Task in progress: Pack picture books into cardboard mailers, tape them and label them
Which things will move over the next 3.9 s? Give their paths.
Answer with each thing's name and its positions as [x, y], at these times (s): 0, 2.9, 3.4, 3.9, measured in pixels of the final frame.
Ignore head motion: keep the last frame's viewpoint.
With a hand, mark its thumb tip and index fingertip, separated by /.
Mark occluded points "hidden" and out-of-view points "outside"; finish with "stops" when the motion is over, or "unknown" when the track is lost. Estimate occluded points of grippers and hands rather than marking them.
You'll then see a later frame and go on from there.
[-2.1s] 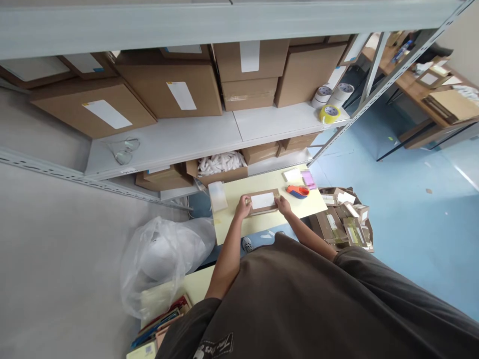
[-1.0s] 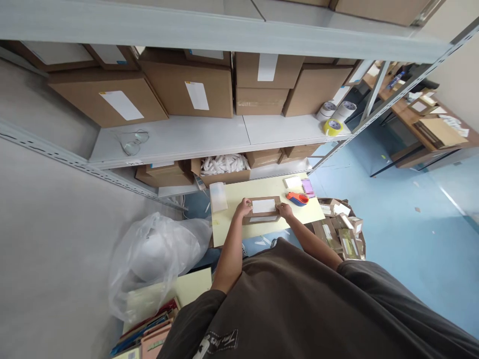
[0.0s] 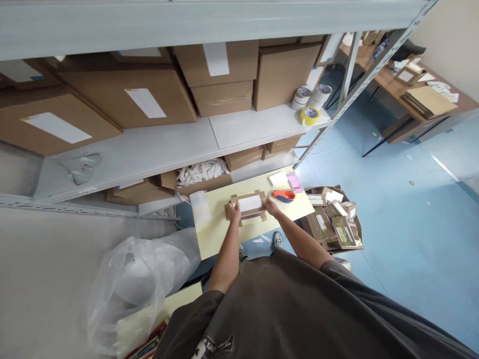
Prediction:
small brown cardboard mailer box: [250, 206] [258, 215] stops
orange and blue tape dispenser: [284, 195] [258, 203] stops
left hand: [240, 202]/[231, 199] [233, 209]/[234, 212] unknown
right hand: [264, 201]/[263, 199] [255, 204]/[263, 203] [251, 204]/[259, 202] [251, 205]/[259, 202]

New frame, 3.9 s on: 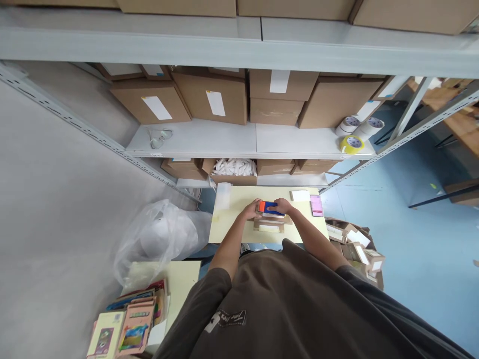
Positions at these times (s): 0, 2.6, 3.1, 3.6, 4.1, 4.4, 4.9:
small brown cardboard mailer box: [270, 219] [271, 201] stops
orange and blue tape dispenser: [270, 208] [309, 220] stops
left hand: [262, 218]/[264, 201] [258, 205]/[251, 199] [260, 213]/[250, 200] [257, 216]/[252, 204] [265, 217]/[260, 205] [267, 220]/[261, 212] [265, 217]/[262, 214]

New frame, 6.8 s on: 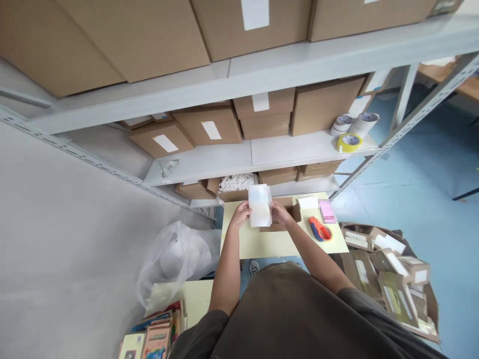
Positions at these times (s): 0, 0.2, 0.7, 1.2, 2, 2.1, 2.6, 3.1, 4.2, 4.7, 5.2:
small brown cardboard mailer box: [278, 213] [278, 213] [278, 213] [273, 216] [273, 217] [269, 217] [267, 217] [267, 219] [272, 219] [277, 222] hidden
orange and blue tape dispenser: [320, 229] [320, 229] [320, 229] [320, 229] [320, 229] [320, 229] [320, 229] [320, 229] [317, 226] [316, 227] [279, 219]
translucent white wrapped packet: [260, 205] [272, 207] [278, 211] [274, 219] [274, 219] hidden hidden hidden hidden hidden hidden
left hand: [254, 210]/[253, 205] [267, 211]/[264, 206] [280, 218]/[280, 219] [255, 220]/[252, 215] [263, 232]/[266, 225] [262, 232]/[264, 226] [258, 225]/[252, 210] [258, 225]/[260, 215] [262, 213]/[258, 213] [265, 215]/[262, 216] unknown
right hand: [269, 204]/[265, 204] [281, 207]/[279, 201] [286, 209]/[278, 202] [285, 211]/[281, 203] [285, 233]/[285, 220] [284, 237]/[282, 223] [283, 223]/[285, 209] [280, 222]/[279, 211] [317, 236]/[315, 228] [314, 232]/[315, 231] [277, 223]/[284, 224]

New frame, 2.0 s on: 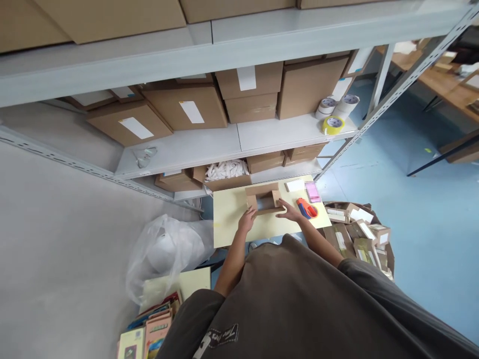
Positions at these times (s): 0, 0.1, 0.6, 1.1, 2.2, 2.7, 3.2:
orange and blue tape dispenser: [307, 208] [307, 208] [307, 208] [307, 208] [304, 206] [304, 207] [271, 203]
left hand: [256, 216]/[258, 210] [254, 216]/[256, 211] [250, 210]/[243, 196] [250, 210]/[251, 200] [253, 198]/[248, 199] [256, 200]/[253, 202] unknown
right hand: [277, 215]/[276, 203] [276, 218]/[274, 206] [275, 206]/[275, 192] [271, 205]/[269, 195] [305, 214]/[302, 208] [302, 211]/[303, 210] [269, 206]/[275, 206]

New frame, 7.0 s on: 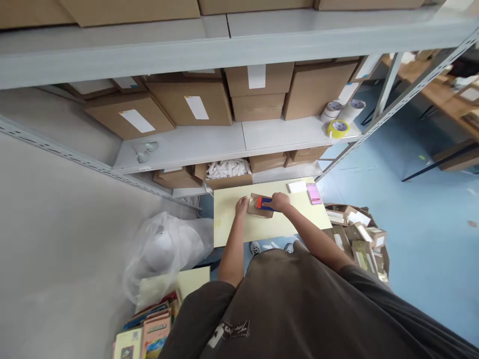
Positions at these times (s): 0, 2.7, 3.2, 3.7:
orange and blue tape dispenser: [265, 203] [287, 203] [281, 202] [287, 207]
right hand: [262, 205]/[273, 202] [284, 204]/[294, 205] [278, 204]/[288, 201] [283, 209]/[291, 207]

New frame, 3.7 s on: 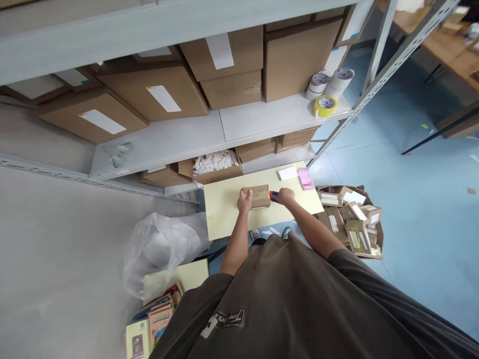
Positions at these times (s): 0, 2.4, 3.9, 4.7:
orange and blue tape dispenser: [276, 196] [292, 197] stops
folded strip of white labels: [287, 174] [287, 174] [296, 166] [290, 173]
right hand: [272, 199]/[281, 196] [288, 182]/[288, 173] [296, 168]/[294, 171] [286, 172]/[285, 171]

